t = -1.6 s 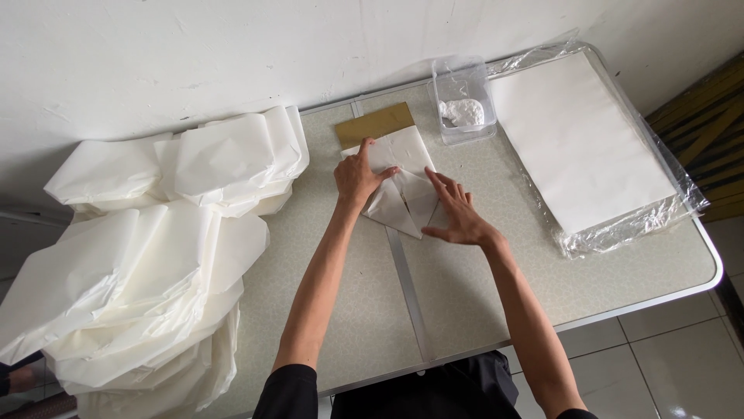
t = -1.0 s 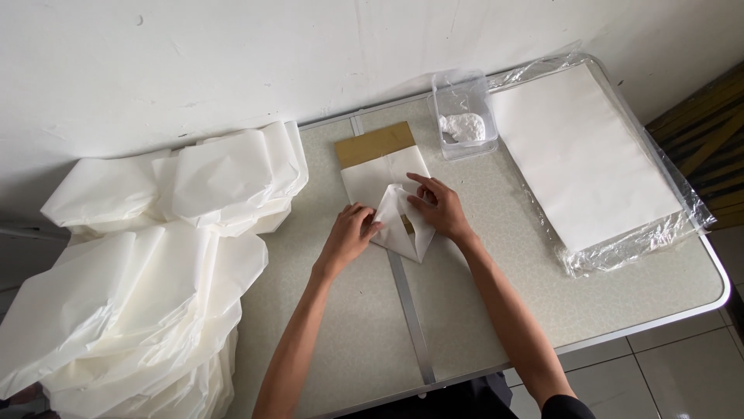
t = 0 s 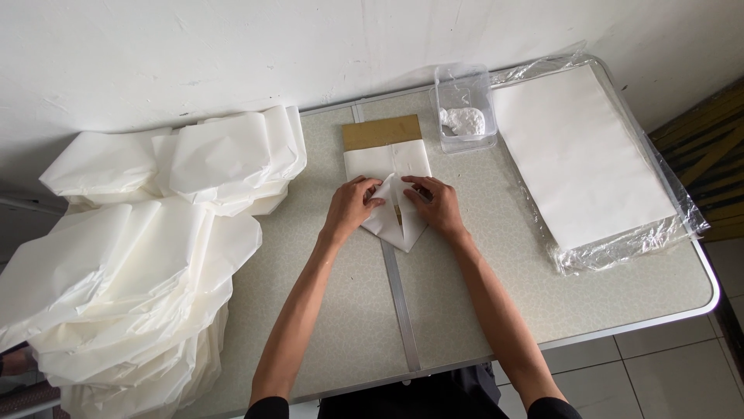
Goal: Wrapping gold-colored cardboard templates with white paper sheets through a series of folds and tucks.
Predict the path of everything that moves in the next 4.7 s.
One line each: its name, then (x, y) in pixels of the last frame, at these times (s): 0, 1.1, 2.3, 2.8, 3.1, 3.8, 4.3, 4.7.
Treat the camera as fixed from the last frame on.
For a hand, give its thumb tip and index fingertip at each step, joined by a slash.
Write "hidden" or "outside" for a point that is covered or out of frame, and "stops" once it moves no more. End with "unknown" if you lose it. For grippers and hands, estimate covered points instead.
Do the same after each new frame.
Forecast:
left hand: (384, 200)/(383, 185) (386, 205)/(372, 180) (380, 201)/(384, 191) (375, 215)/(386, 212) (388, 224)/(386, 215) (406, 256)/(398, 255) (409, 271)/(407, 246) (409, 251)/(402, 252)
right hand: (405, 190)/(403, 177) (386, 233)/(395, 167) (412, 200)/(408, 179) (419, 206)/(408, 192) (396, 220)/(397, 188) stops

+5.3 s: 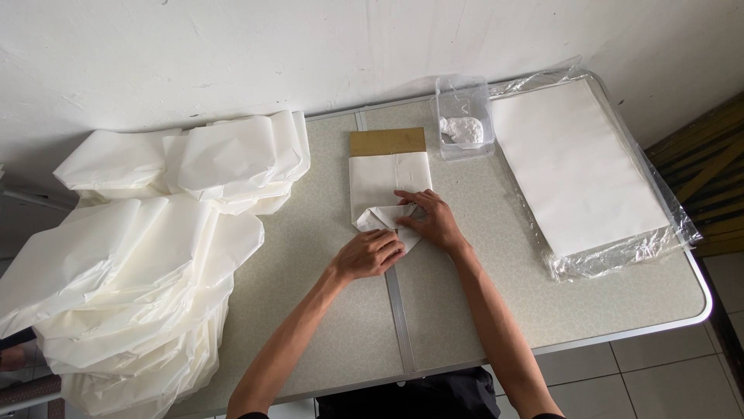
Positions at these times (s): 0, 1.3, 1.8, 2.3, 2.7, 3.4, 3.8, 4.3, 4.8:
gold cardboard template: (388, 144) (379, 137) (374, 134) (370, 123) (359, 104) (373, 96) (373, 99) (323, 181) (312, 181)
folded white paper wrapper: (391, 197) (386, 187) (382, 184) (377, 176) (365, 165) (376, 165) (382, 167) (383, 196) (377, 192)
left hand: (403, 253)/(399, 251) (391, 221)/(393, 219) (393, 225)/(380, 201) (385, 219)/(339, 181) (363, 208)/(322, 179) (339, 207)/(348, 197) (348, 204)/(359, 193) (321, 205)/(333, 189) (324, 209)/(328, 197)
right hand: (396, 221)/(396, 192) (401, 221)/(393, 211) (423, 195)/(436, 171) (412, 201)/(424, 174) (402, 201)/(419, 166) (410, 198)/(415, 174) (421, 195)/(425, 171) (445, 182)/(437, 171) (429, 191)/(441, 162)

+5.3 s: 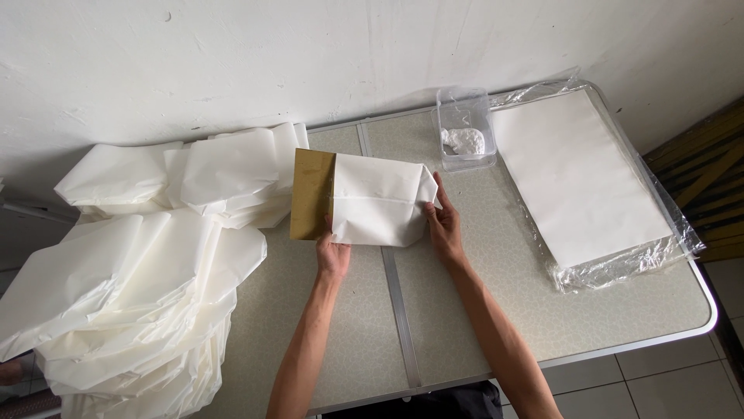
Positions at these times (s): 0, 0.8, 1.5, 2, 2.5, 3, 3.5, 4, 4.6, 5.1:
gold cardboard template: (315, 196) (326, 200) (364, 203) (368, 211) (372, 208) (377, 207) (376, 235) (373, 227) (374, 240) (389, 226)
folded white paper wrapper: (380, 201) (403, 197) (490, 151) (240, 120) (233, 155) stops
white paper sheet: (579, 176) (579, 176) (579, 176) (579, 176) (579, 176) (579, 176) (579, 176) (575, 172) (457, 184) (419, 198)
left hand: (331, 224)/(332, 211) (301, 212)/(317, 198) (321, 213)/(332, 199) (329, 208)/(333, 202) (330, 209)/(336, 203) (343, 207)/(339, 197) (343, 205)/(329, 213) (355, 217)/(340, 214) (355, 215)/(339, 223) (364, 224)/(362, 232)
right hand: (433, 200)/(441, 173) (450, 191)/(482, 167) (553, 174)/(537, 169) (262, 125)/(245, 117) (212, 162)/(202, 160) (304, 183)/(291, 154) (505, 181)/(532, 158) (527, 178)/(524, 177) (408, 230)/(402, 230) (439, 212)/(404, 213)

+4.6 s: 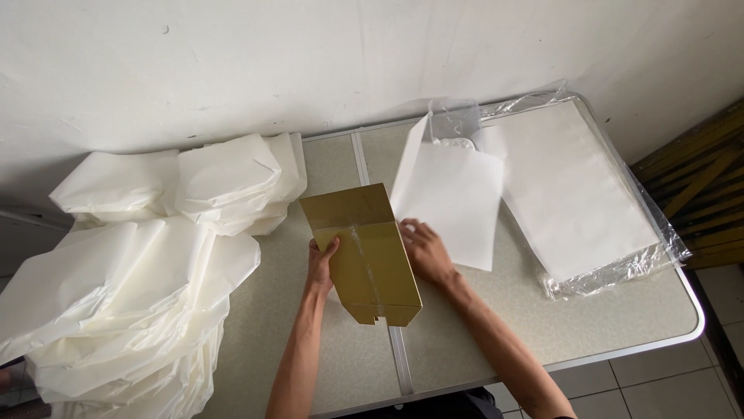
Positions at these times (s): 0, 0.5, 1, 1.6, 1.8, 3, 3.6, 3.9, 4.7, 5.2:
gold cardboard template: (365, 254) (379, 241) (383, 215) (384, 223) (383, 229) (382, 222) (383, 219) (380, 212) (374, 209) (374, 209)
white paper sheet: (448, 198) (410, 212) (389, 221) (396, 243) (396, 248) (390, 248) (390, 248) (386, 246) (371, 243) (372, 246)
left hand: (346, 229)/(331, 237) (355, 238)/(353, 246) (348, 242)/(354, 238) (360, 250)/(346, 242) (361, 247)/(343, 235) (357, 236)/(341, 231) (362, 238)/(341, 227) (367, 242)/(338, 215) (381, 258)/(372, 225) (361, 244)/(341, 219)
right hand: (399, 244)/(393, 244) (430, 227)/(395, 227) (419, 222)/(418, 200) (415, 228)/(423, 209) (414, 227)/(423, 213) (422, 214)/(420, 204) (416, 221)/(419, 201) (425, 216)/(423, 199) (426, 222)/(423, 187) (398, 242)/(396, 212)

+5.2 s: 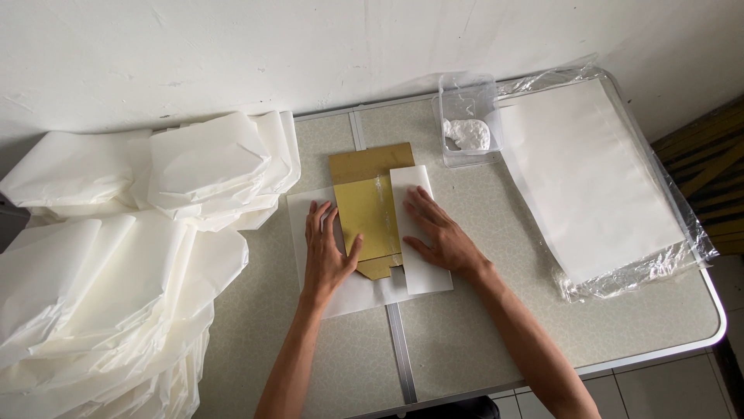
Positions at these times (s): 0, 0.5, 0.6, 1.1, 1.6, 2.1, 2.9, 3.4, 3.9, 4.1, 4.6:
left hand: (362, 239)/(339, 211) (382, 290)/(345, 211) (383, 289)/(346, 211) (384, 282)/(343, 205) (383, 283)/(347, 206) (424, 216)/(426, 188) (404, 183)/(414, 173) (404, 219)/(386, 197) (398, 252)/(384, 214) (398, 256)/(384, 218) (402, 257)/(387, 218)
right hand: (403, 237)/(401, 204) (405, 235)/(397, 201) (406, 234)/(398, 200) (404, 235)/(398, 208) (398, 249)/(392, 210) (398, 247)/(394, 213) (428, 267)/(419, 193) (431, 285)/(412, 206) (431, 226)/(426, 206) (438, 217)/(432, 203) (445, 154)/(461, 131)

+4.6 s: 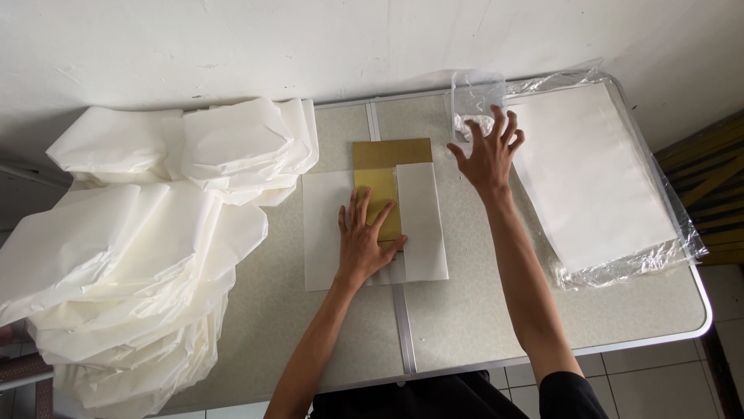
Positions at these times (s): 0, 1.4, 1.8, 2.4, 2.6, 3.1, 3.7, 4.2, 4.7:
left hand: (407, 239)/(395, 202) (396, 226)/(394, 201) stops
right hand: (452, 145)/(468, 125) (408, 187)/(396, 171) (413, 187)/(394, 167) (413, 187)/(398, 174) (412, 186)/(400, 181) (413, 187)/(400, 186) (415, 186)/(396, 184) (416, 191)/(393, 172) (416, 187)/(395, 181)

